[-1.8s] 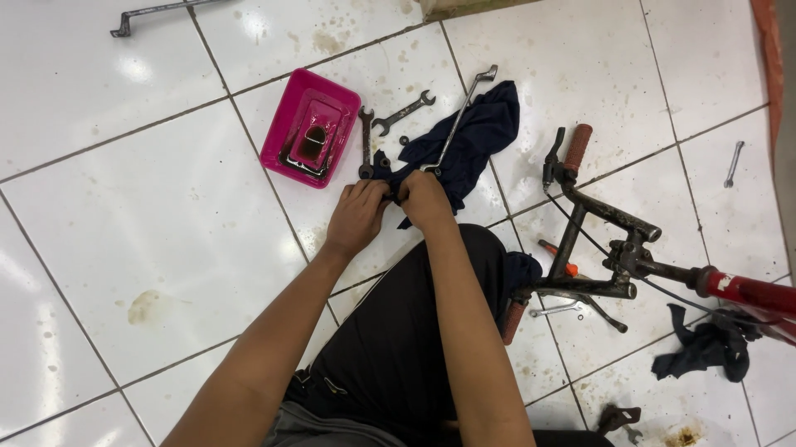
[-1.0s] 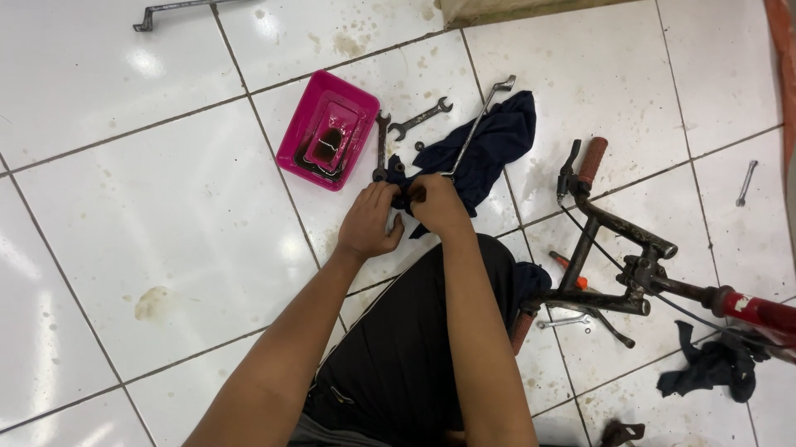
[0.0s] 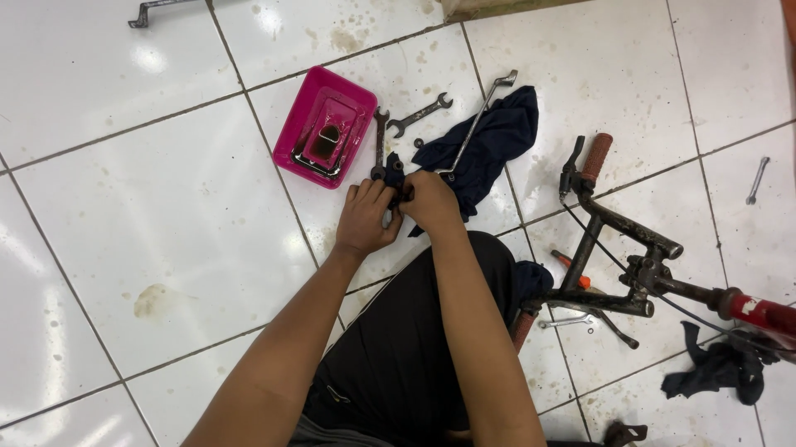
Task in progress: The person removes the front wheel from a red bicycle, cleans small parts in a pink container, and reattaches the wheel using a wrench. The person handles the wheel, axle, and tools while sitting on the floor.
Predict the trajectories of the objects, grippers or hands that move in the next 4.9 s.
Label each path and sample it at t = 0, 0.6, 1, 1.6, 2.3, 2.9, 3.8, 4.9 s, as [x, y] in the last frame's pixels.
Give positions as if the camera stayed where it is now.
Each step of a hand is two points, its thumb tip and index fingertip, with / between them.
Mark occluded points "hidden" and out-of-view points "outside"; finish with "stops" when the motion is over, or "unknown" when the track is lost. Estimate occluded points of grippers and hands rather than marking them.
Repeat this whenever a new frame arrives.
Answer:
silver axle nut: [408, 194] [466, 237] [601, 392] outside outside outside hidden outside
left hand: [394, 209]/[394, 200] [395, 206]/[395, 199] [392, 213]/[396, 215] [565, 348]/[582, 332] outside outside unknown
right hand: [401, 203]/[405, 194] [459, 247]/[470, 235] [583, 396]/[614, 389] outside outside outside unknown

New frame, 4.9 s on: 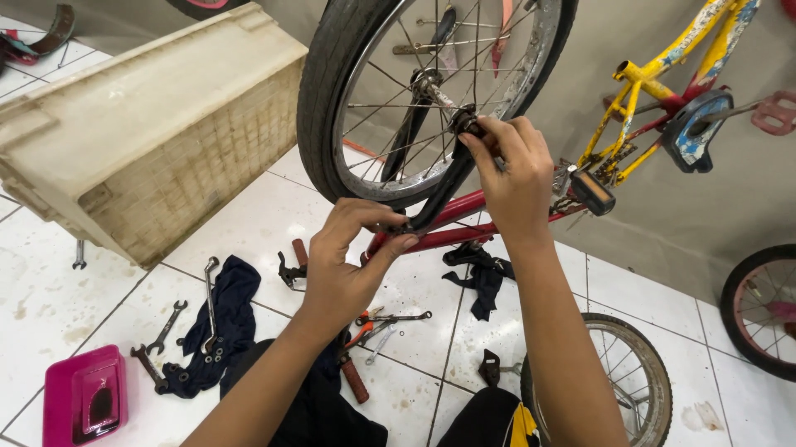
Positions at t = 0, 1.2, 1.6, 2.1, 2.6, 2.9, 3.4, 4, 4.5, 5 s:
silver axle nut: [405, 228] [496, 136] [480, 130] [479, 132] [479, 130] [482, 130] [484, 131] [497, 134] [427, 210] [257, 319]
bicycle front wheel: [438, 89] [438, 89] [448, 94] [446, 97] [449, 96] [451, 97] [451, 96] [450, 96] [459, 107] [459, 107]
left hand: [414, 236]/[402, 219] [374, 128]/[246, 37] [361, 123]/[352, 115] [354, 129]/[350, 112] [358, 129]/[353, 117] [360, 129]/[355, 119] [360, 128]/[351, 120] [363, 126]/[346, 113] [281, 218]/[223, 165] [192, 345]/[192, 335]
right hand: [464, 131]/[476, 120] [487, 154]/[498, 131] [471, 133]/[484, 122] [473, 137]/[481, 125] [472, 135]/[479, 119] [476, 134]/[483, 121] [478, 137]/[486, 122] [486, 139]/[497, 123] [424, 228]/[435, 201] [254, 330]/[254, 309]

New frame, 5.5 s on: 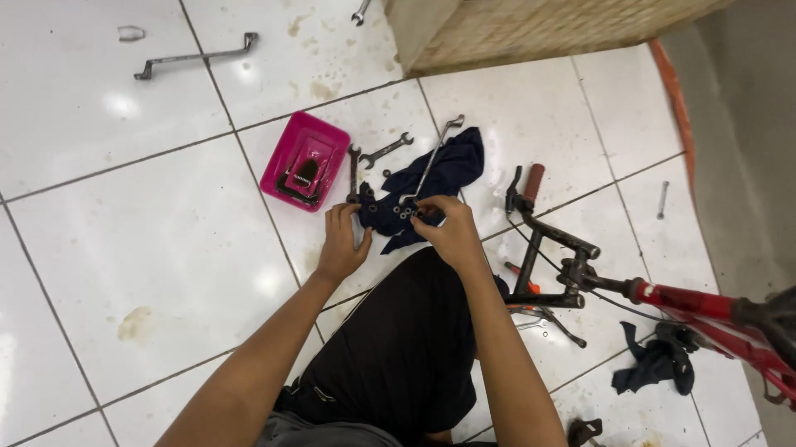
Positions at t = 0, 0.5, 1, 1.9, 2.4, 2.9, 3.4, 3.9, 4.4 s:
dark axle nut: hidden hidden hidden hidden [390, 157] [394, 156] [413, 155] [411, 159] [398, 166]
left hand: [369, 227]/[361, 206] [372, 224]/[365, 203] [372, 221]/[364, 204] [369, 222]/[363, 192] [369, 221]/[362, 191] [367, 220]/[366, 190] [367, 220]/[377, 196] stops
right hand: [410, 220]/[419, 208] [382, 204]/[380, 195] [379, 163]/[377, 159] [367, 201]/[364, 188] [390, 162]/[391, 152] [398, 160]/[395, 151] [417, 156]/[417, 152] [415, 159]/[410, 153] [399, 167]/[395, 163]

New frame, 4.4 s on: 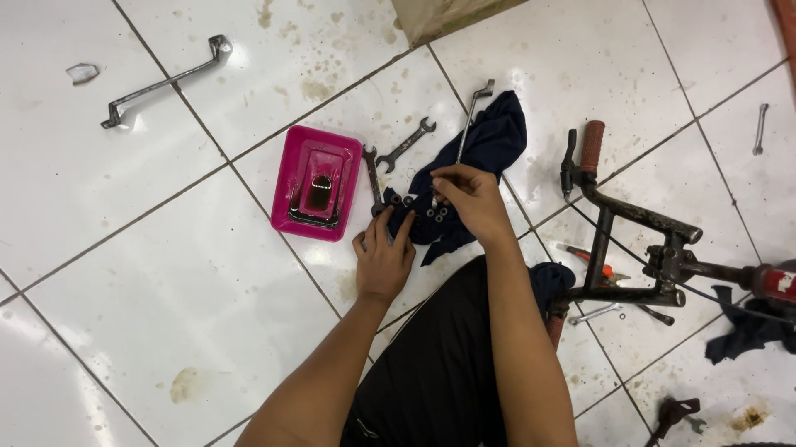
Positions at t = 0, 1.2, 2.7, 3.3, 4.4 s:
dark axle nut: [434, 179] [696, 343] hidden hidden hidden
left hand: [404, 237]/[414, 210] [654, 374]/[703, 357] unknown
right hand: [436, 181]/[430, 175] [718, 348]/[701, 331] unknown

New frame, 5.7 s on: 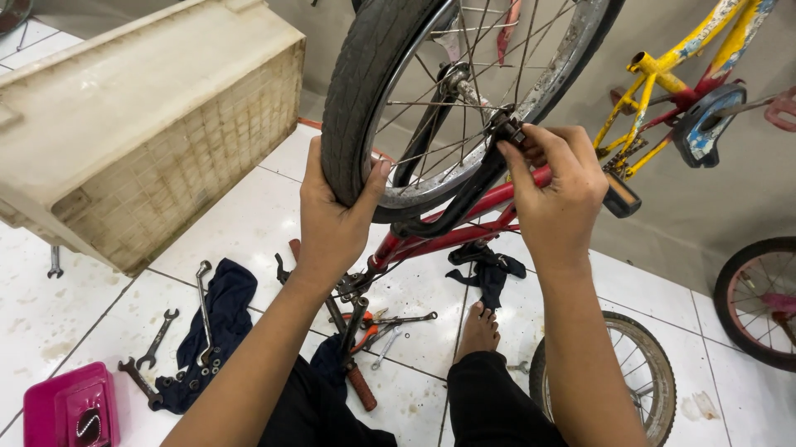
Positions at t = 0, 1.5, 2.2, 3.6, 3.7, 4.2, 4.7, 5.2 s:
dark axle nut: [516, 135] [509, 129] [510, 136] [502, 128] [506, 130] [502, 132] [499, 130] [489, 126]
bicycle front wheel: [470, 94] [469, 93] [466, 96] [459, 93] [459, 93] [457, 95] [456, 95] [445, 93]
left hand: [389, 161]/[367, 161] [386, 164]/[365, 160] [385, 163]/[364, 162] [381, 164]/[360, 160] [381, 165]/[360, 161] [379, 167]/[359, 165] [379, 166]/[359, 164] [367, 170]/[342, 154]
right hand: [500, 139]/[521, 126] [502, 132]/[517, 125] [496, 139]/[516, 132] [498, 163]/[506, 120] [510, 158]/[516, 123] [495, 166]/[507, 122] [493, 168]/[510, 118] [468, 184]/[496, 120]

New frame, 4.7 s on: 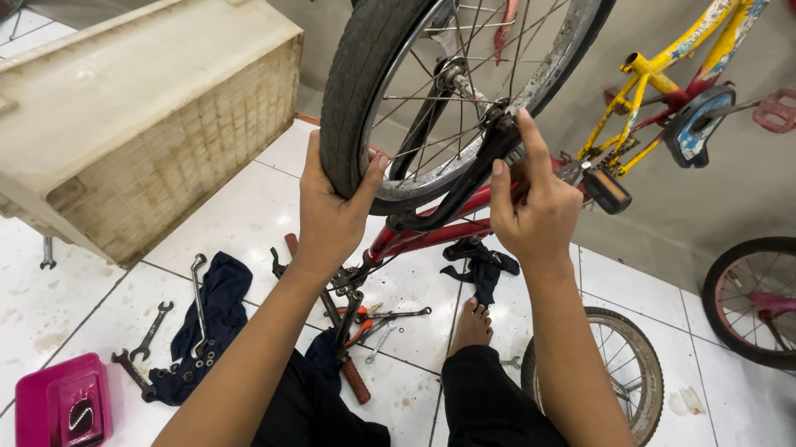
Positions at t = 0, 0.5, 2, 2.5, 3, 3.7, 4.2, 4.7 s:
bicycle front wheel: [466, 87] [456, 84] [456, 198] [456, 198] hidden hidden hidden hidden
dark offset ring wrench: [399, 314] [399, 314] [399, 314] [399, 314] [399, 314] [422, 315] [443, 313] [445, 299]
left hand: [388, 155]/[368, 153] [376, 159]/[351, 142] [457, 407]/[474, 379] [422, 386]/[430, 367] [394, 318]/[397, 291] [403, 305]/[412, 301] [426, 295]/[422, 308] [401, 273]/[421, 268]
right hand: [501, 161]/[520, 111] [476, 176]/[506, 112] [507, 397]/[499, 364] [468, 375]/[455, 358] [423, 325]/[416, 299] [431, 320]/[423, 306] [453, 319]/[450, 310] [465, 307]/[465, 300]

